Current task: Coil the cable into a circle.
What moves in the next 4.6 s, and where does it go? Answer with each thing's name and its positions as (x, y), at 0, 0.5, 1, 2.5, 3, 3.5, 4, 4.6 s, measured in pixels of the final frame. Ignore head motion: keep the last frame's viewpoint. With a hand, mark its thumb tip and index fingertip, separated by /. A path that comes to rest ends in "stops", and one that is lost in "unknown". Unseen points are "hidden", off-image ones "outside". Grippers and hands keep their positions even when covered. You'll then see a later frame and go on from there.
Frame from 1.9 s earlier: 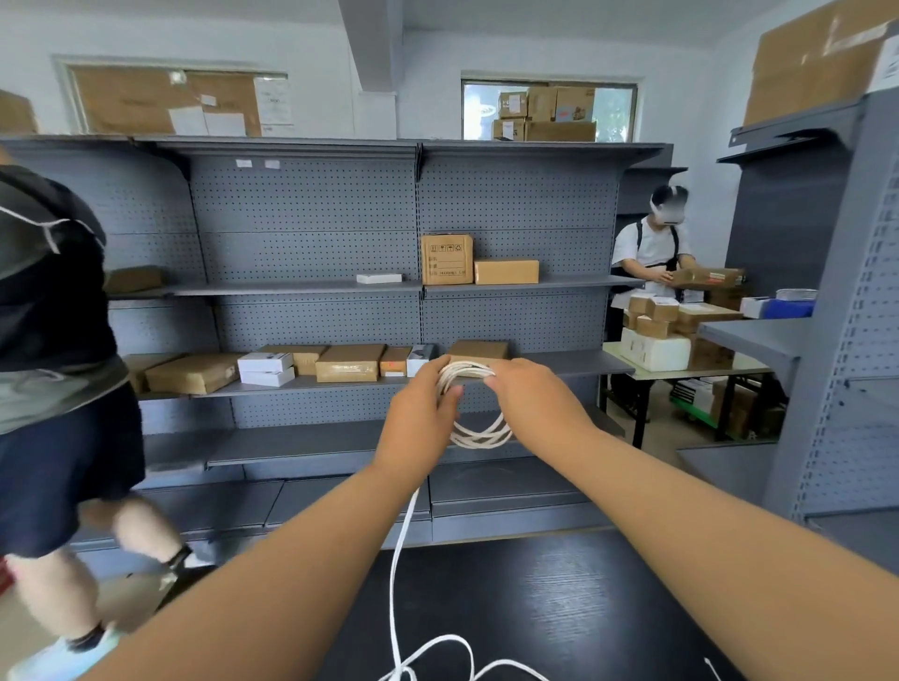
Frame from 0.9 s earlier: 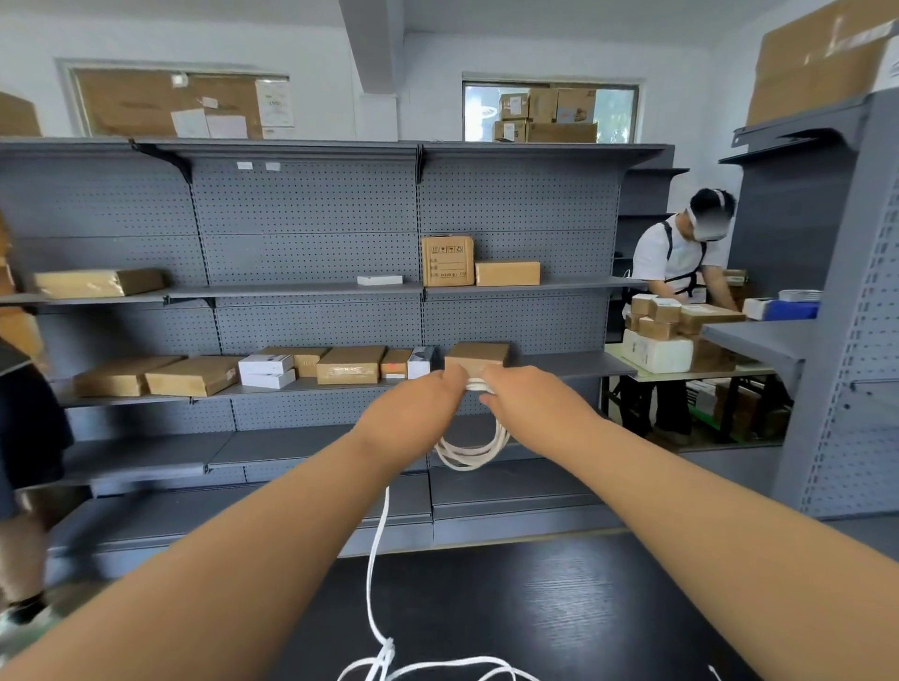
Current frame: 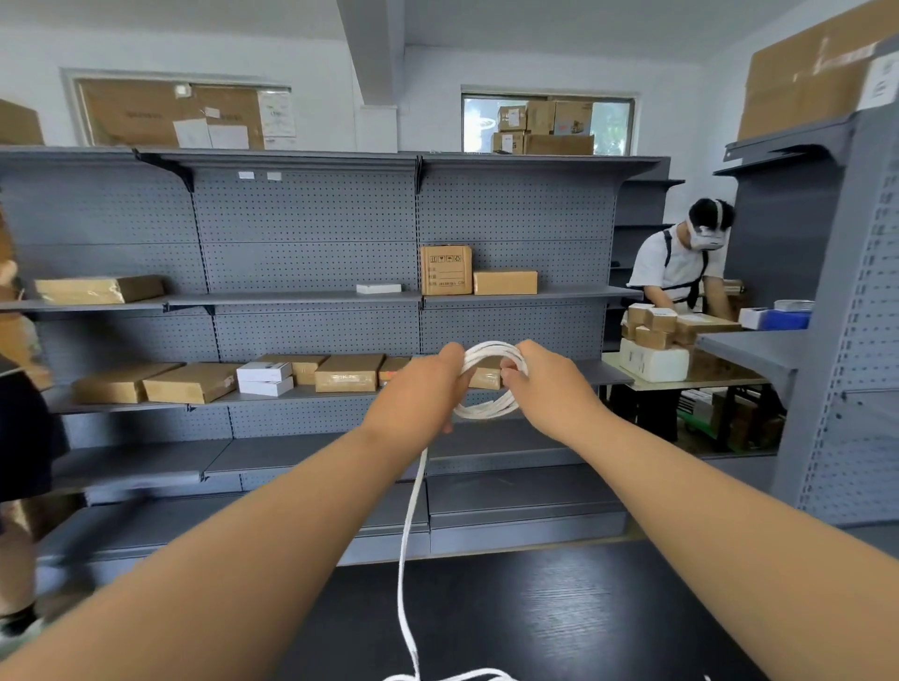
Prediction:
white cable: (489, 381) (480, 383) (503, 378) (386, 421) (389, 428) (380, 439) (385, 424) (393, 436)
left hand: (471, 360)/(452, 374) (473, 354)/(454, 365) (476, 355)/(487, 360) (369, 423)/(368, 420) (370, 389)/(369, 410) (368, 410)/(367, 417) (356, 400)/(352, 409) (379, 423)/(370, 423)
right hand: (505, 361)/(506, 368) (496, 354)/(490, 358) (529, 362)/(519, 362) (402, 399)/(395, 403) (401, 410)/(385, 403) (393, 415)/(379, 413) (401, 406)/(393, 398) (419, 412)/(403, 419)

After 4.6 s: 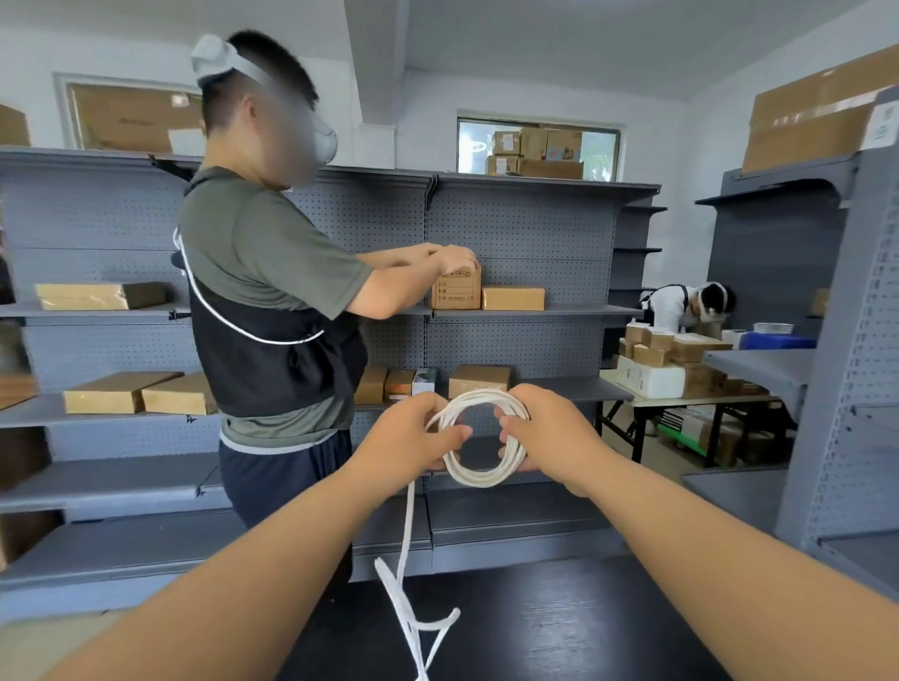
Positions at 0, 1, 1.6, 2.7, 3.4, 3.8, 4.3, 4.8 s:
white cable: (480, 438) (484, 462) (510, 424) (671, 409) (537, 464) (525, 467) (505, 429) (468, 419)
left hand: (467, 425)/(456, 426) (478, 428)/(478, 423) (470, 428)/(480, 434) (311, 525)/(344, 498) (522, 530)/(516, 549) (448, 445)/(455, 461) (448, 433)/(471, 453) (425, 406)/(450, 415)
right hand: (505, 416)/(492, 422) (495, 436)/(487, 443) (523, 396)/(515, 400) (695, 381)/(682, 387) (547, 425)/(541, 434) (535, 437)/(528, 446) (524, 410)/(518, 407) (488, 416)/(486, 408)

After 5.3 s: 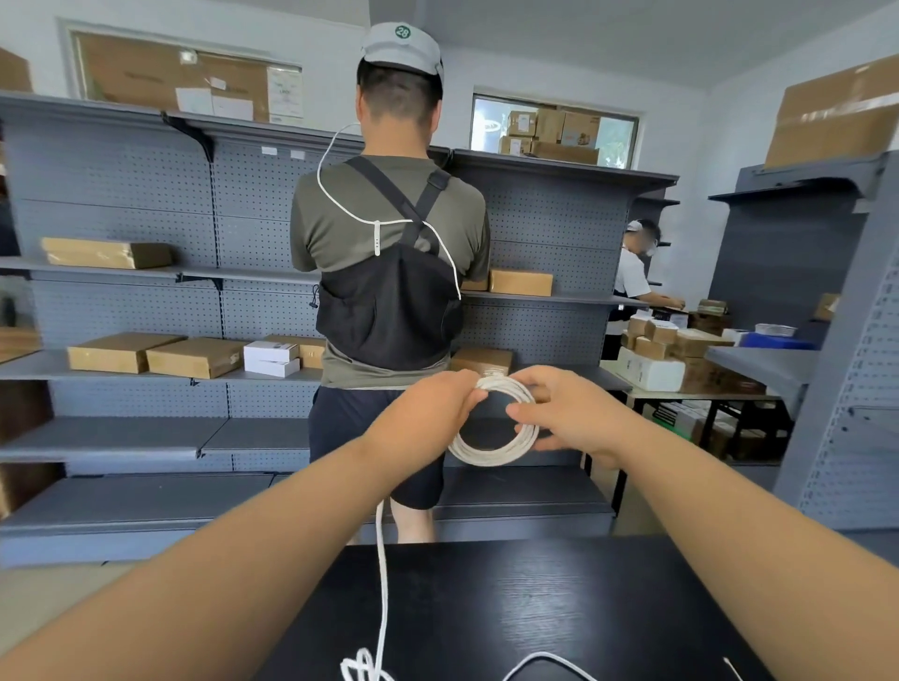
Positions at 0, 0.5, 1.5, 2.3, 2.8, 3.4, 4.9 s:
white cable: (493, 421) (495, 422) (500, 421) (501, 400) (493, 438) (502, 420) (501, 448)
left hand: (483, 380)/(472, 390) (480, 392)/(483, 401) (497, 383)/(487, 376) (471, 381)/(467, 393) (478, 398)/(464, 396) (472, 394)/(463, 399) (474, 417)/(479, 414)
right hand: (504, 409)/(493, 394) (511, 403)/(505, 396) (508, 408)/(499, 399) (513, 403)/(507, 388) (502, 423)/(492, 414) (514, 419)/(512, 415) (508, 426)/(501, 414)

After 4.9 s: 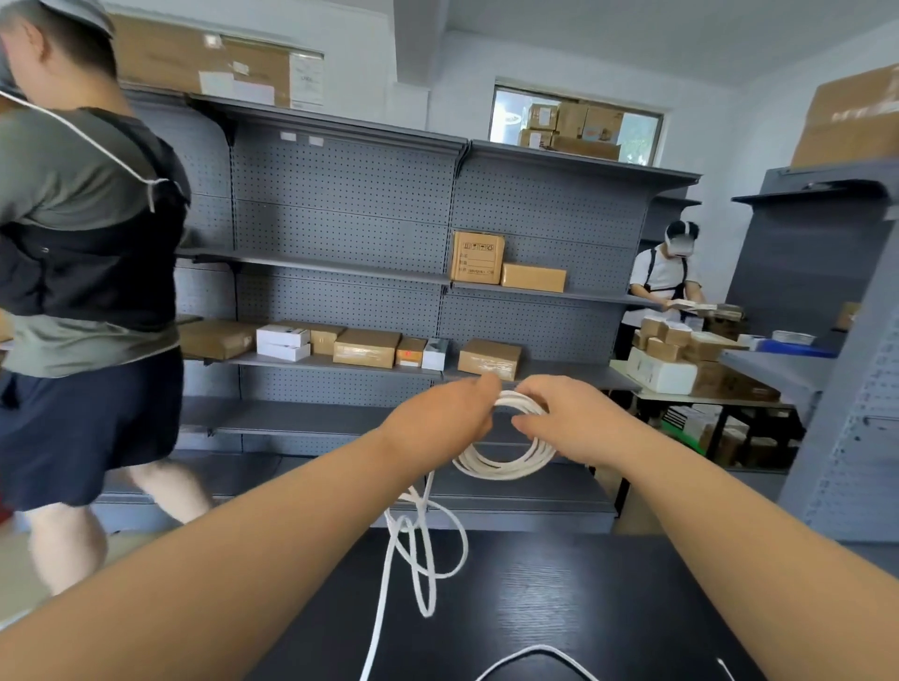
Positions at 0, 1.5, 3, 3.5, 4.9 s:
white cable: (503, 435) (601, 387) (572, 396) (503, 422) (459, 418)
left hand: (478, 404)/(483, 401) (422, 394)/(426, 411) (533, 364)/(523, 390) (502, 371)/(480, 362) (441, 386)/(440, 369)
right hand: (511, 414)/(505, 402) (623, 359)/(620, 372) (591, 377)/(581, 379) (509, 382)/(511, 385) (470, 383)/(477, 389)

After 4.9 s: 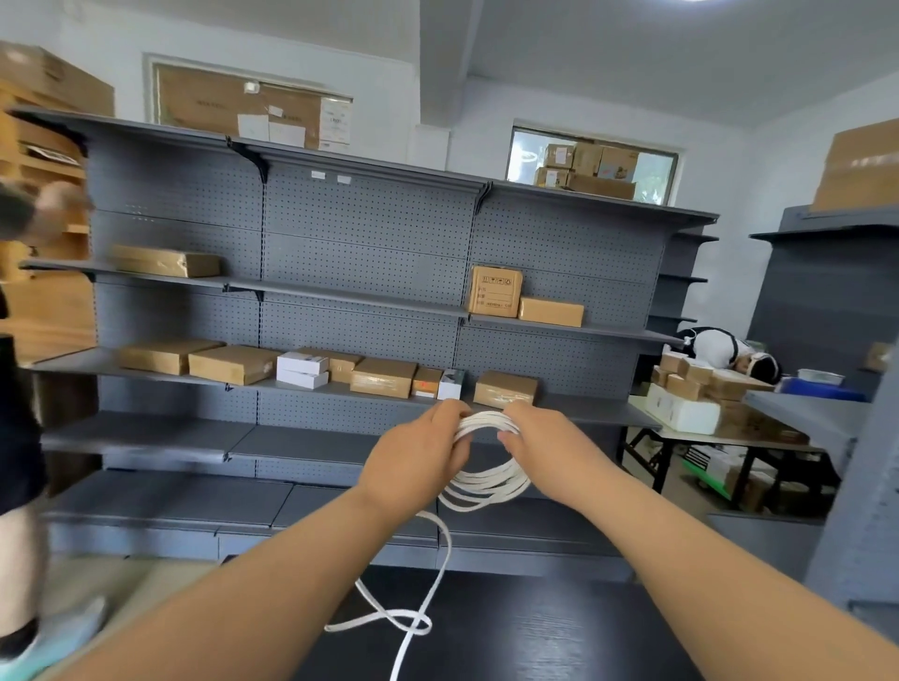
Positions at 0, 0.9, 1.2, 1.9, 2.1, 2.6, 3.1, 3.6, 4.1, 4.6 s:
white cable: (485, 461) (509, 466) (548, 452) (587, 459) (585, 450) (598, 407) (543, 447) (558, 495) (670, 500) (669, 461)
left hand: (467, 427)/(466, 409) (493, 433)/(492, 420) (479, 429)/(477, 443) (479, 470)/(489, 474) (462, 469)/(467, 466) (378, 498)/(389, 493) (459, 426)/(478, 428) (537, 478)/(517, 416) (583, 418)/(587, 461) (651, 426)/(653, 436)
right hand: (496, 425)/(502, 430) (511, 427)/(510, 425) (555, 406)/(562, 421) (597, 412)/(602, 431) (600, 405)/(602, 422) (619, 365)/(619, 389) (551, 395)/(561, 409) (566, 441)/(569, 438) (676, 444)/(686, 453) (693, 409)/(678, 418)

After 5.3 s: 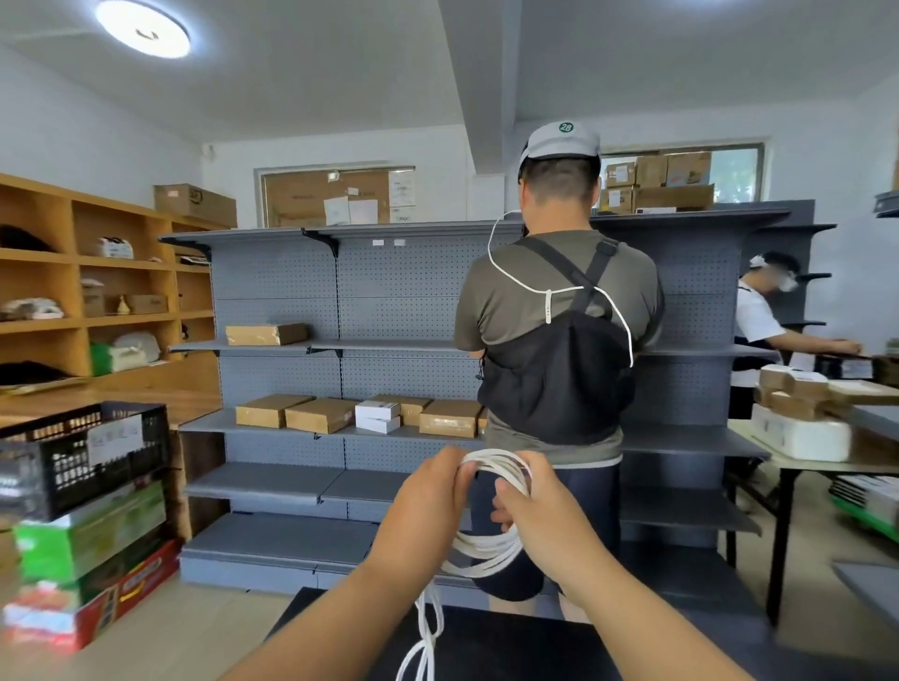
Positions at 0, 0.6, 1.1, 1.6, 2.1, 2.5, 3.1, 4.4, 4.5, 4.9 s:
white cable: (486, 513) (393, 517) (438, 506) (512, 419) (498, 389) (478, 381) (424, 467) (412, 457) (412, 460) (411, 479)
left hand: (471, 452)/(467, 470) (395, 479)/(390, 491) (391, 465)/(414, 518) (407, 475)/(404, 497) (389, 534)/(402, 513) (342, 563)/(384, 479) (395, 444)/(426, 482) (377, 420)/(401, 451) (381, 416)/(393, 455) (386, 429)/(393, 460)
right hand: (499, 472)/(496, 455) (415, 469)/(420, 473) (473, 466)/(474, 481) (532, 375)/(534, 391) (509, 343)/(511, 354) (472, 331)/(484, 339) (421, 413)/(425, 423) (428, 411)/(427, 407) (433, 414)/(430, 411) (437, 446)/(435, 441)

